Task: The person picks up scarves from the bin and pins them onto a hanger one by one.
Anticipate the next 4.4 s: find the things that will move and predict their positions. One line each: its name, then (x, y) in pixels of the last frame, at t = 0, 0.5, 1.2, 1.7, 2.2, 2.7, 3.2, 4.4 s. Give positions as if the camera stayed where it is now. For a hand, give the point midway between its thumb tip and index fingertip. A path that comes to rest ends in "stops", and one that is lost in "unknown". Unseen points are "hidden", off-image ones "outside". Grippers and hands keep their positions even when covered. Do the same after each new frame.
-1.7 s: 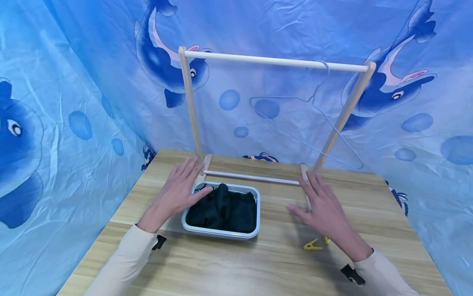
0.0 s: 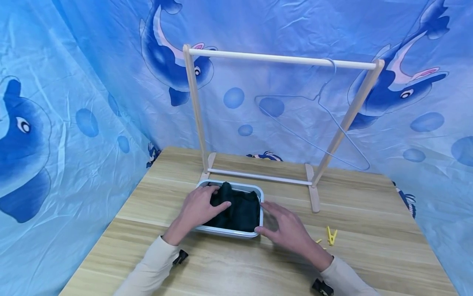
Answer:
dark green scarf: (228, 210) (228, 210) (229, 210) (229, 210) (230, 209) (230, 208) (231, 206) (229, 197)
left hand: (220, 197) (221, 200) (220, 200) (220, 202) (220, 198) (222, 195) (221, 190) (220, 170)

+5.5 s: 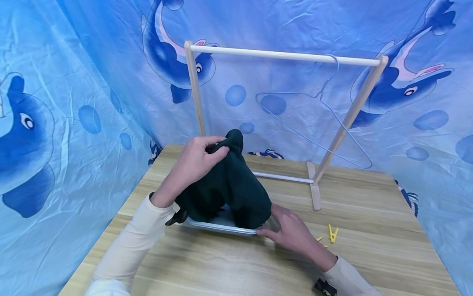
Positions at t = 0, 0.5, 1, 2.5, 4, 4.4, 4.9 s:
dark green scarf: (225, 183) (223, 176) (223, 174) (223, 166) (222, 167) (218, 168) (216, 171)
light blue wire hanger: (319, 99) (319, 99) (319, 99) (326, 94) (306, 101) (293, 108) (277, 114)
left hand: (222, 144) (223, 133) (222, 131) (216, 114) (214, 113) (208, 115) (205, 115)
right hand: (255, 216) (281, 197) (324, 147) (352, 116) (341, 119) (326, 128) (307, 133)

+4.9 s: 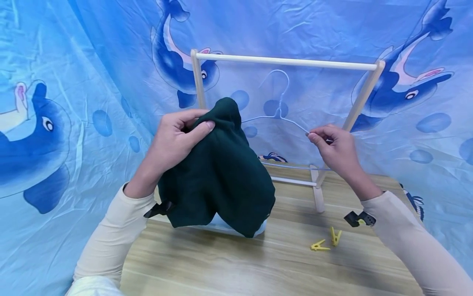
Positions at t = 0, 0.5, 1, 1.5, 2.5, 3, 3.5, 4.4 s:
dark green scarf: (218, 170) (225, 170) (224, 171) (230, 180) (233, 186) (234, 191) (234, 195) (236, 194)
light blue wire hanger: (278, 118) (260, 125) (252, 128) (251, 128) (244, 131) stops
left hand: (208, 118) (216, 115) (221, 119) (231, 131) (230, 140) (231, 148) (241, 155) (256, 168)
right hand: (306, 135) (287, 140) (279, 144) (279, 145) stops

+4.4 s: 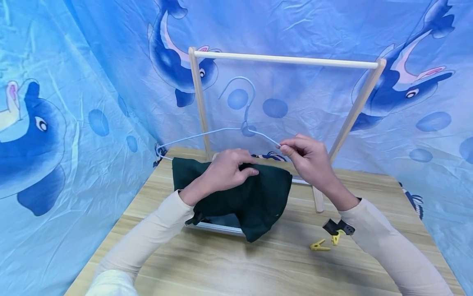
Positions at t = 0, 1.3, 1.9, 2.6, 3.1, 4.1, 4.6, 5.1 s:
dark green scarf: (235, 195) (238, 192) (246, 190) (249, 191) (244, 190) (243, 189) (240, 190) (238, 192)
light blue wire hanger: (245, 129) (242, 124) (249, 123) (251, 123) (251, 127) (254, 124) (250, 124) (244, 127)
left hand: (255, 169) (262, 165) (225, 161) (213, 164) (208, 157) (225, 164) (266, 181) (265, 178)
right hand: (277, 148) (275, 144) (281, 142) (284, 141) (283, 147) (286, 145) (283, 145) (278, 147)

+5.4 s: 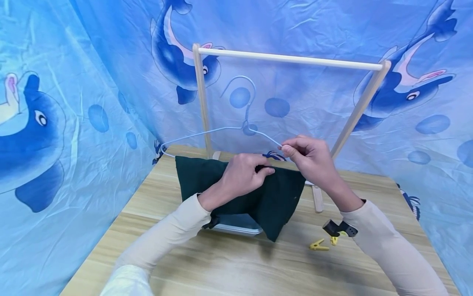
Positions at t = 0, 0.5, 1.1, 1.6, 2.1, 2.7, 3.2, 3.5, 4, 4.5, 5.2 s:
dark green scarf: (239, 194) (241, 188) (240, 183) (240, 185) (244, 184) (246, 188) (249, 190) (253, 190) stops
light blue wire hanger: (246, 128) (245, 123) (244, 116) (245, 117) (251, 116) (253, 119) (256, 120) (259, 122) (261, 123) stops
left hand: (266, 173) (274, 166) (282, 173) (289, 174) (276, 172) (246, 168) (229, 165) (218, 165) (215, 165) (206, 151) (203, 134)
right hand: (279, 149) (278, 145) (279, 138) (280, 137) (285, 137) (286, 140) (290, 140) (292, 141) stops

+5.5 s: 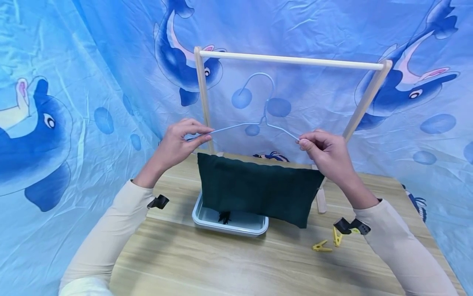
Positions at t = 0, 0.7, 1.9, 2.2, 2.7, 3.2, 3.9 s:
dark green scarf: (259, 188) (259, 189) (254, 181) (251, 180) stops
light blue wire hanger: (264, 124) (262, 123) (259, 115) (257, 114) (258, 116) stops
left hand: (206, 136) (203, 138) (195, 128) stops
right hand: (297, 142) (297, 138) (320, 140) (346, 153) (348, 191) (342, 217) (335, 229)

